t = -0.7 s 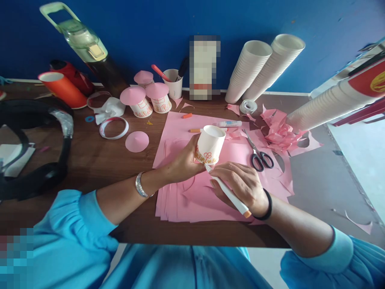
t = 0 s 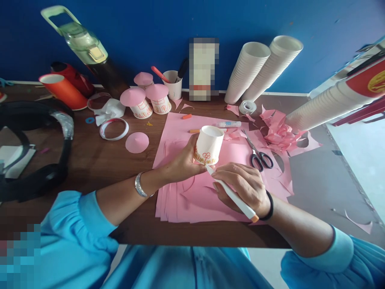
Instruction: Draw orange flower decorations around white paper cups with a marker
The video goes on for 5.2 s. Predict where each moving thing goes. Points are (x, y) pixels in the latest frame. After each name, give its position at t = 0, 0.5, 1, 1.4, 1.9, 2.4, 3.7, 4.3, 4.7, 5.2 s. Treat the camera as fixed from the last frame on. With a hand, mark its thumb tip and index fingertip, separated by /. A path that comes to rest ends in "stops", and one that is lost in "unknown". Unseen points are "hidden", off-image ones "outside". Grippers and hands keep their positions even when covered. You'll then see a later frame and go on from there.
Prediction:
white marker with orange end: (233, 195) (236, 196) (238, 194) (235, 195) (235, 194) (239, 192) (244, 187) (240, 187) stops
left hand: (220, 169)/(209, 141) (216, 171)/(209, 137) (215, 167)/(209, 135) (218, 168)/(209, 138) (216, 168)/(208, 140) (214, 164)/(210, 136) (211, 163)/(211, 132) (212, 164)/(213, 135) stops
right hand: (216, 180)/(213, 178) (219, 183)/(215, 180) (221, 179)/(218, 176) (219, 180)/(215, 178) (219, 179)/(216, 178) (220, 181)/(218, 172) (226, 176)/(222, 169) (223, 174)/(219, 171) stops

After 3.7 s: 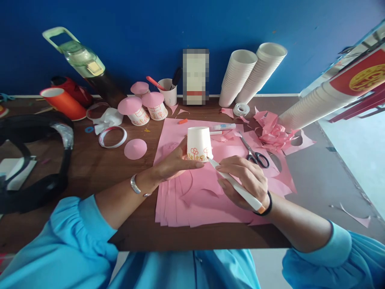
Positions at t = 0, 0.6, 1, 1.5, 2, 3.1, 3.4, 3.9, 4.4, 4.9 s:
left hand: (206, 165)/(207, 136) (208, 167)/(208, 138) (208, 168)/(209, 138) (208, 168)/(208, 136) (208, 168)/(208, 136) (208, 168)/(206, 136) (207, 168)/(205, 138) (208, 168)/(206, 136) (206, 163)/(210, 138) (208, 169)/(211, 148)

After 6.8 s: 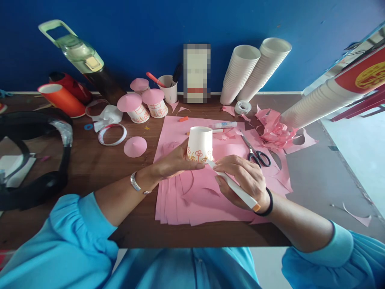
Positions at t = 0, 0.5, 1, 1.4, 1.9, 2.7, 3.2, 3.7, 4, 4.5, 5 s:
left hand: (207, 168)/(213, 150) (207, 166)/(212, 143) (209, 167)/(213, 146) (208, 168)/(214, 141) (209, 167)/(213, 149) (208, 167)/(212, 139) (207, 167)/(212, 144) (206, 167)/(209, 145) (206, 166)/(210, 144) (206, 167)/(211, 146) (207, 166)/(212, 148)

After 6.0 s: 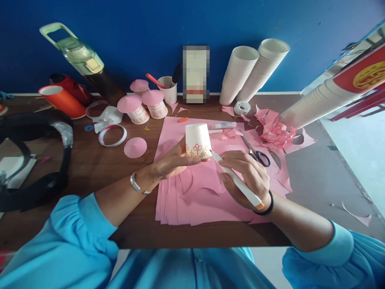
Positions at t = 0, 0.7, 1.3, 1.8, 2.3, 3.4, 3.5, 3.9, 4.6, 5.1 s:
right hand: (221, 171)/(219, 167) (221, 172)/(217, 169) (221, 169)/(217, 168) (221, 171)/(218, 170) (219, 171)/(215, 170) (221, 170)/(216, 169) (219, 170)/(216, 169) (220, 171)/(215, 169) (218, 172)/(214, 170) (217, 173)/(211, 170)

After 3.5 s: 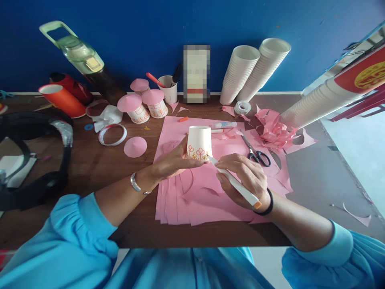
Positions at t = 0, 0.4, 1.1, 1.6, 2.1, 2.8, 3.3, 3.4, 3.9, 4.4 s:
left hand: (207, 164)/(211, 134) (208, 164)/(210, 133) (209, 164)/(211, 142) (208, 165)/(212, 142) (207, 165)/(210, 134) (207, 166)/(210, 144) (204, 161)/(211, 134) (204, 162)/(210, 133) (205, 166)/(211, 140) (207, 166)/(214, 139)

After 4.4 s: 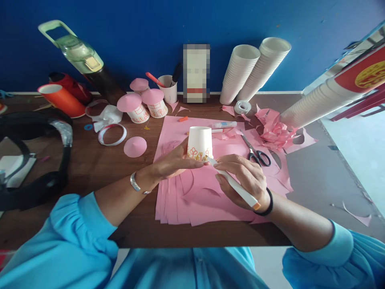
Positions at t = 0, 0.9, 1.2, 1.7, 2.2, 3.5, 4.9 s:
left hand: (207, 166)/(214, 139) (207, 166)/(214, 142) (208, 168)/(213, 139) (208, 166)/(211, 134) (206, 166)/(212, 138) (204, 165)/(209, 147) (207, 166)/(213, 142)

